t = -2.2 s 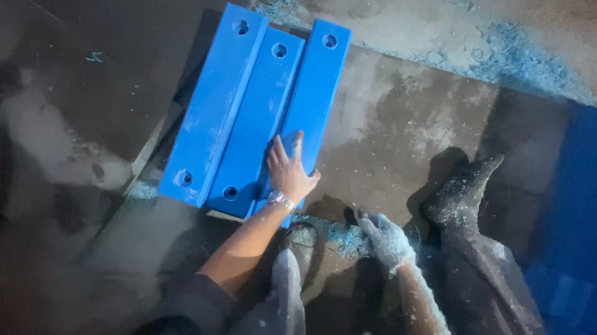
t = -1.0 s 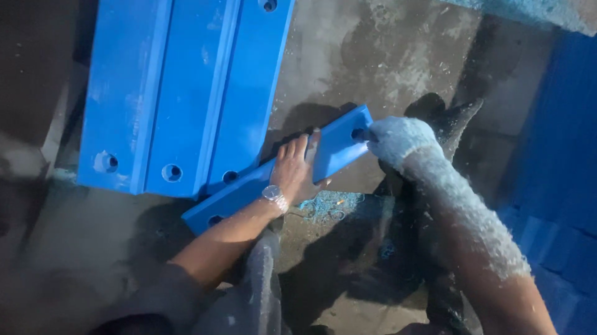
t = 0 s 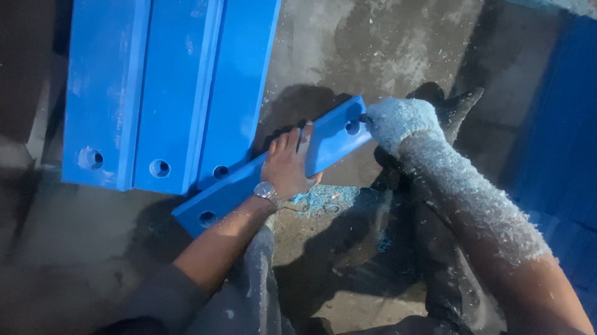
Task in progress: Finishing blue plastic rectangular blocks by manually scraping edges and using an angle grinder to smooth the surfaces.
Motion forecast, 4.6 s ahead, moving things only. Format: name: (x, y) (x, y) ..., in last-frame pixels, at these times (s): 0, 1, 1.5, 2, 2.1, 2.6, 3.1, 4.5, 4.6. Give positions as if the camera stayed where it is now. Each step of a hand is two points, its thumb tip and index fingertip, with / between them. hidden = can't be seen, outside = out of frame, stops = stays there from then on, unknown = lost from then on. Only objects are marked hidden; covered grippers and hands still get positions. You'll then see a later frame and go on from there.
blue plastic block with two holes: (273, 167) (273, 162) (276, 164) (289, 165) (292, 171) (396, 191) (416, 201) (408, 197) (406, 197)
small dark hand scraper: (364, 119) (349, 112) (369, 143) (444, 189) (448, 201) (408, 242) (365, 200) (356, 199) (371, 199)
left hand: (317, 174)/(308, 122) (314, 171)/(305, 120) (311, 183)/(300, 132) (260, 221)/(234, 175) (261, 220)/(239, 175) (335, 206)/(356, 170) (324, 215)/(332, 163) (328, 214)/(329, 168) (325, 215)/(327, 165)
right hand: (373, 125)/(373, 127) (351, 114)/(363, 113) (369, 148)/(374, 144) (451, 205)/(454, 193) (460, 213)/(465, 202) (416, 254)/(411, 240) (371, 210)/(367, 203) (358, 205)/(365, 200) (373, 207)/(374, 198)

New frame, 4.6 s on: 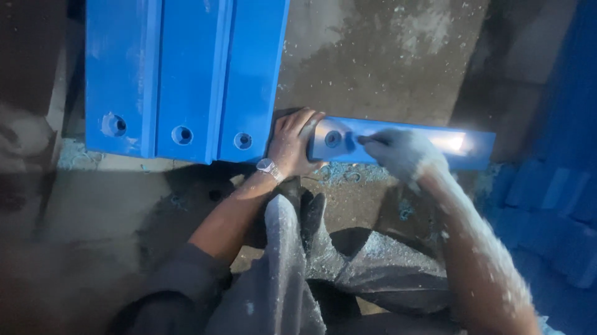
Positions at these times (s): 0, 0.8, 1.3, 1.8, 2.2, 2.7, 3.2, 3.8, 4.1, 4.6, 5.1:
blue plastic block with two holes: (402, 143) (426, 165) (411, 168) (411, 133) outside outside outside hidden hidden hidden hidden
blue plastic block with two holes: (254, 63) (254, 63) (254, 63) (254, 63) (254, 63) (255, 69) (270, 70) (333, 98) (354, 137) (324, 129) (330, 130)
small dark hand scraper: (364, 140) (412, 207) (389, 204) (379, 165) outside (366, 162) (405, 177) (408, 175) (424, 160) (423, 135) (437, 124)
left hand: (322, 163)/(322, 112) (347, 207)/(325, 178) (326, 203)/(318, 167) (289, 174)/(280, 154) (262, 167)/(258, 161) (284, 140)/(260, 101) (320, 147)/(314, 118) (312, 140)/(315, 97) (321, 165)/(352, 126) (324, 158)/(335, 101) (324, 144)/(342, 101)
right hand: (365, 147)/(368, 142) (439, 183)/(420, 180) (427, 185)/(406, 183) (408, 134)/(400, 141) outside (351, 165)/(342, 167) (399, 184)/(386, 184) (411, 185)/(408, 178) (422, 170)/(426, 161) (421, 142)/(427, 137) (445, 128)/(451, 131)

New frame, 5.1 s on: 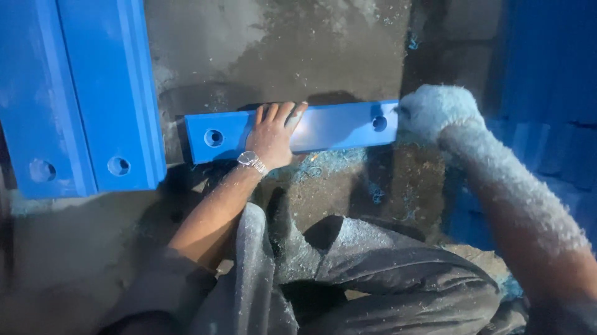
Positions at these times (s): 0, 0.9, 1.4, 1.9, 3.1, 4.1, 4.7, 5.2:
blue plastic block with two holes: (294, 130) (296, 128) (295, 131) (296, 130) (371, 136) stops
small dark hand scraper: (400, 110) (381, 122) (396, 120) (384, 118) (311, 143) hidden (305, 133) (320, 146)
left hand: (296, 145)/(306, 100) (289, 134)/(305, 101) (292, 135)/(310, 102) (294, 129)/(309, 103) (302, 168)/(296, 113) (290, 165)/(287, 114) stops
right hand: (408, 113)/(414, 114) (385, 145)/(385, 143) (396, 130)/(405, 124) (380, 125)/(389, 121) (310, 151)/(319, 148) (301, 161)/(303, 157) (313, 134)/(320, 133) (299, 138)/(301, 135)

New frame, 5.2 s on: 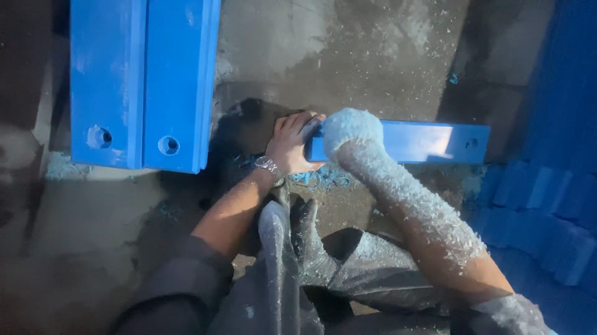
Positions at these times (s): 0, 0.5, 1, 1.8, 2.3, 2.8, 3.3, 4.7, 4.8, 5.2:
blue plastic block with two holes: (399, 142) (397, 144) (401, 147) (395, 152) (368, 153) outside outside hidden hidden hidden
blue plastic block with two holes: (106, 65) (106, 65) (106, 65) (106, 65) (106, 65) (106, 65) (109, 32) (373, 118) (370, 118) (361, 115)
small dark hand scraper: (354, 147) (366, 160) (328, 143) (380, 188) (364, 188) (405, 12) (341, 165) (336, 127) (325, 120) (304, 109)
left hand: (319, 166)/(322, 115) (318, 167)/(321, 116) (321, 169)/(325, 120) (317, 178)/(319, 130) (290, 188)/(282, 142) (262, 163)/(245, 143) (157, 93)/(85, 58) (298, 142)/(288, 80) (290, 142)/(287, 81) (293, 141)/(285, 86)
right hand: (335, 137)/(336, 135) (361, 170)/(368, 176) (336, 155)/(336, 155) (371, 192)/(373, 183) (382, 158)/(385, 159) outside (352, 166)/(341, 172) (335, 134)/(341, 125) (323, 125)/(326, 119) (316, 109)/(315, 110)

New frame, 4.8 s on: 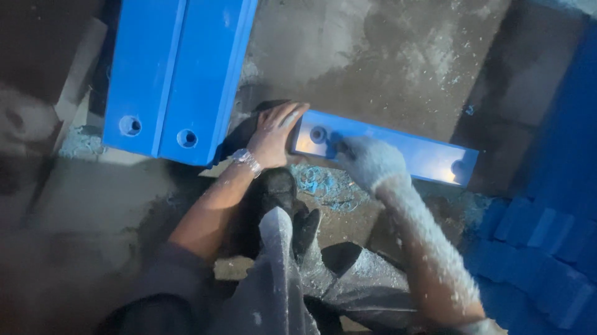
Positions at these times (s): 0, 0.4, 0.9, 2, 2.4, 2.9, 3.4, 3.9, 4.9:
blue plastic block with two holes: (385, 150) (374, 146) (371, 146) (371, 145) (374, 147) (370, 152) (366, 152) (373, 155) (387, 154)
small dark hand scraper: (341, 147) (321, 134) (323, 125) (319, 125) (333, 133) (350, 142) (425, 185) (443, 159) (437, 157)
left hand: (303, 163)/(306, 106) (305, 163)/(303, 110) (307, 161)/(305, 109) (304, 161)/(302, 111) (299, 163)/(302, 110) (300, 162)/(294, 112) (325, 178)/(334, 129) (352, 171)/(367, 130) (356, 171)/(368, 130)
right hand: (339, 152)/(342, 146) (333, 135)/(331, 136) (336, 129)/(338, 131) (326, 131)/(332, 130) (314, 154)/(313, 146) (348, 147)/(360, 152) (428, 194)/(429, 188) (439, 164)/(446, 164) (440, 159)/(453, 163)

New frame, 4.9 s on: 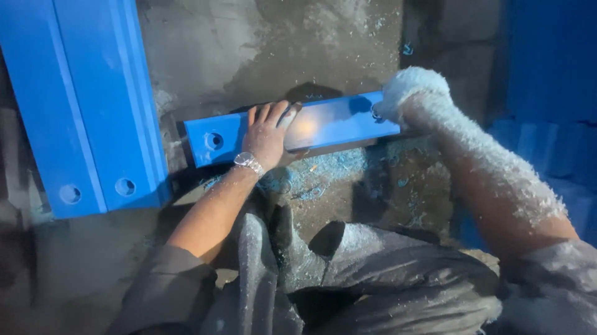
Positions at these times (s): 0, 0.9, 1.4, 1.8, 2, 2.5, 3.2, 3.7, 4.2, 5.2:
blue plastic block with two holes: (291, 128) (286, 131) (284, 138) (288, 127) outside hidden hidden hidden hidden hidden
small dark hand scraper: (377, 110) (373, 111) (396, 142) (364, 189) (368, 196) (357, 190) outside outside outside outside
left hand: (303, 151)/(298, 105) (301, 152)/(298, 106) (300, 165)/(300, 109) (284, 151)/(294, 112) (281, 43)/outside (365, 148)/(352, 141) outside (504, 230)/(474, 221) outside (562, 255)/(571, 248)
right hand: (378, 112)/(395, 111) (374, 109)/(390, 111) (401, 143)/(395, 149) (364, 189)/(354, 194) (364, 188)/(354, 192) (362, 188)/(350, 188) outside (476, 312)/(493, 295) outside outside

